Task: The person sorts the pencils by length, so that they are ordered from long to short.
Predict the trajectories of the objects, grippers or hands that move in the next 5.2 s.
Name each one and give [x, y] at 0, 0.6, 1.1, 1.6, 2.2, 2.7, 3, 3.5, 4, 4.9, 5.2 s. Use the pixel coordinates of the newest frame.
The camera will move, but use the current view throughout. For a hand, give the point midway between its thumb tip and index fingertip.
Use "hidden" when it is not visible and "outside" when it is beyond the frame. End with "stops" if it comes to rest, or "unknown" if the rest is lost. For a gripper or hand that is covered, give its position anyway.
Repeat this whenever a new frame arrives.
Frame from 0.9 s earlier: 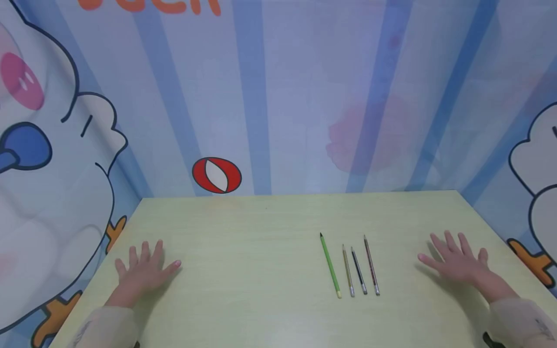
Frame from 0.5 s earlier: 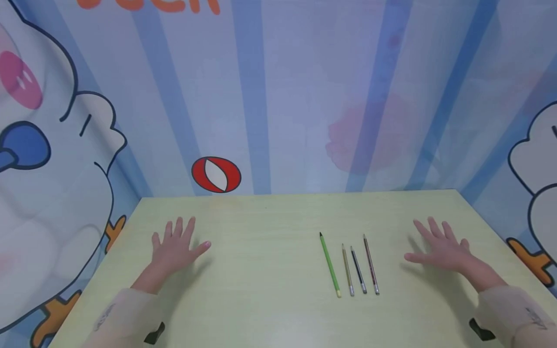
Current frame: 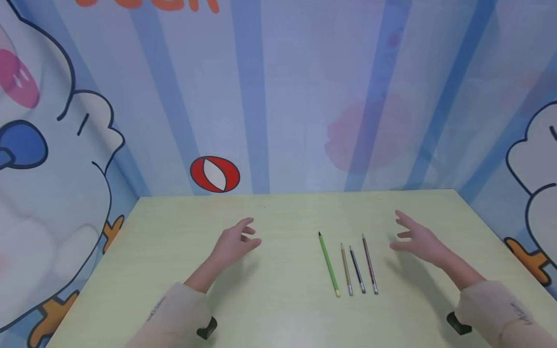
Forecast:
green pencil: [329, 264] [329, 264] [329, 264] [329, 264] [329, 264] [328, 264] [328, 263] [326, 262] [322, 259] [306, 252] [307, 255]
red striped pencil: [370, 264] [370, 264] [370, 264] [370, 264] [370, 264] [370, 264] [371, 264] [372, 263] [367, 255] [334, 251] [325, 257]
left hand: [258, 226] [304, 239] [320, 247] [323, 250] [326, 254] [324, 254] [322, 254] [323, 251] [319, 247] [305, 241] [305, 243]
right hand: [383, 222] [371, 228] [362, 241] [360, 246] [358, 247] [358, 247] [359, 248] [359, 247] [357, 238] [328, 234] [317, 239]

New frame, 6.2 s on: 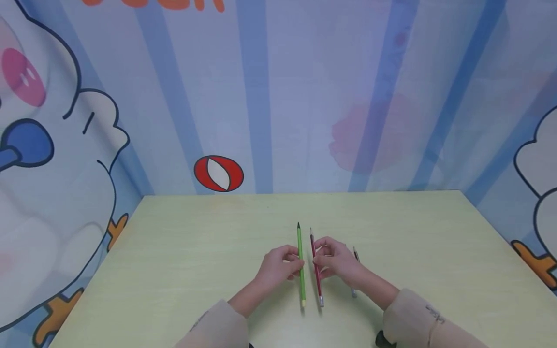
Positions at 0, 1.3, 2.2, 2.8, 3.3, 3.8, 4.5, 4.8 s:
green pencil: [301, 265] [240, 244] [243, 247] stops
red striped pencil: [316, 267] [313, 271] [313, 270] [310, 268] [293, 249] [270, 236] [259, 243] [257, 245]
left hand: [300, 251] [244, 234] stops
right hand: [310, 248] [306, 253] [306, 252] [303, 249] [290, 231] [269, 220] [259, 226] [258, 229]

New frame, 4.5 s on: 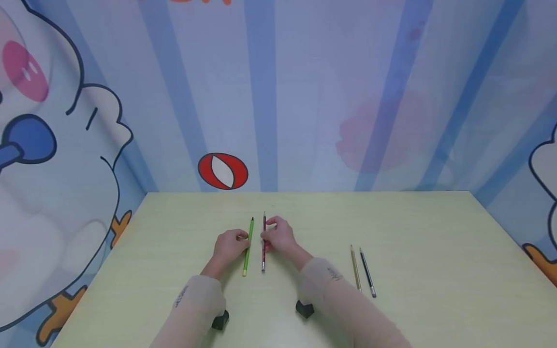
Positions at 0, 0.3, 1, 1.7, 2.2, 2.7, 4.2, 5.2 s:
dark blue pencil: [367, 273] [367, 273] [367, 273] [367, 273] [367, 273] [367, 273] [367, 273] [379, 274]
left hand: [251, 234] [252, 234] [252, 234] [252, 234] [252, 234] [251, 234] [331, 238] [349, 261]
right hand: [264, 225] [262, 228] [261, 233] [261, 232] [262, 232] [261, 232] [345, 237] [357, 256]

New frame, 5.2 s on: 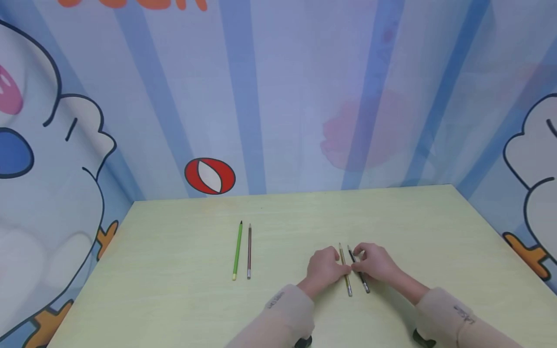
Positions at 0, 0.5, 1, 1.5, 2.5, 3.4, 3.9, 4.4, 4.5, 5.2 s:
yellow pencil: [346, 270] [346, 270] [345, 270] [345, 269] [336, 245] [327, 247] [317, 246] [285, 231] [279, 229] [263, 243]
dark blue pencil: [359, 269] [358, 269] [358, 268] [360, 268] [352, 242] [335, 251] [331, 254] stops
left hand: [339, 259] [339, 261] [341, 262] [341, 260] [332, 239] [324, 241] [314, 239] [284, 225] [279, 224] [263, 235]
right hand: [346, 253] [346, 254] [347, 255] [348, 253] [344, 229] [328, 237] [323, 240] stops

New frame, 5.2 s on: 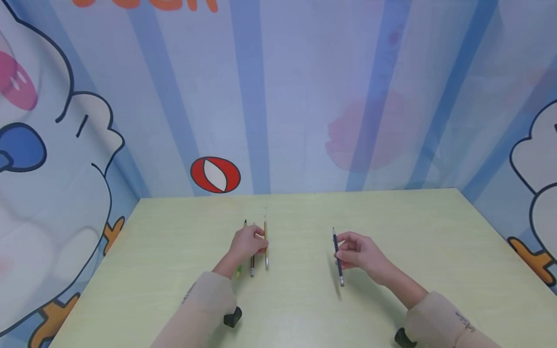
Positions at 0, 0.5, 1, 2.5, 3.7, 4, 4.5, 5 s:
dark blue pencil: [338, 257] [339, 258] [339, 258] [311, 232] [280, 250] stops
right hand: [330, 242] [331, 244] [331, 244] [306, 219] [278, 235] stops

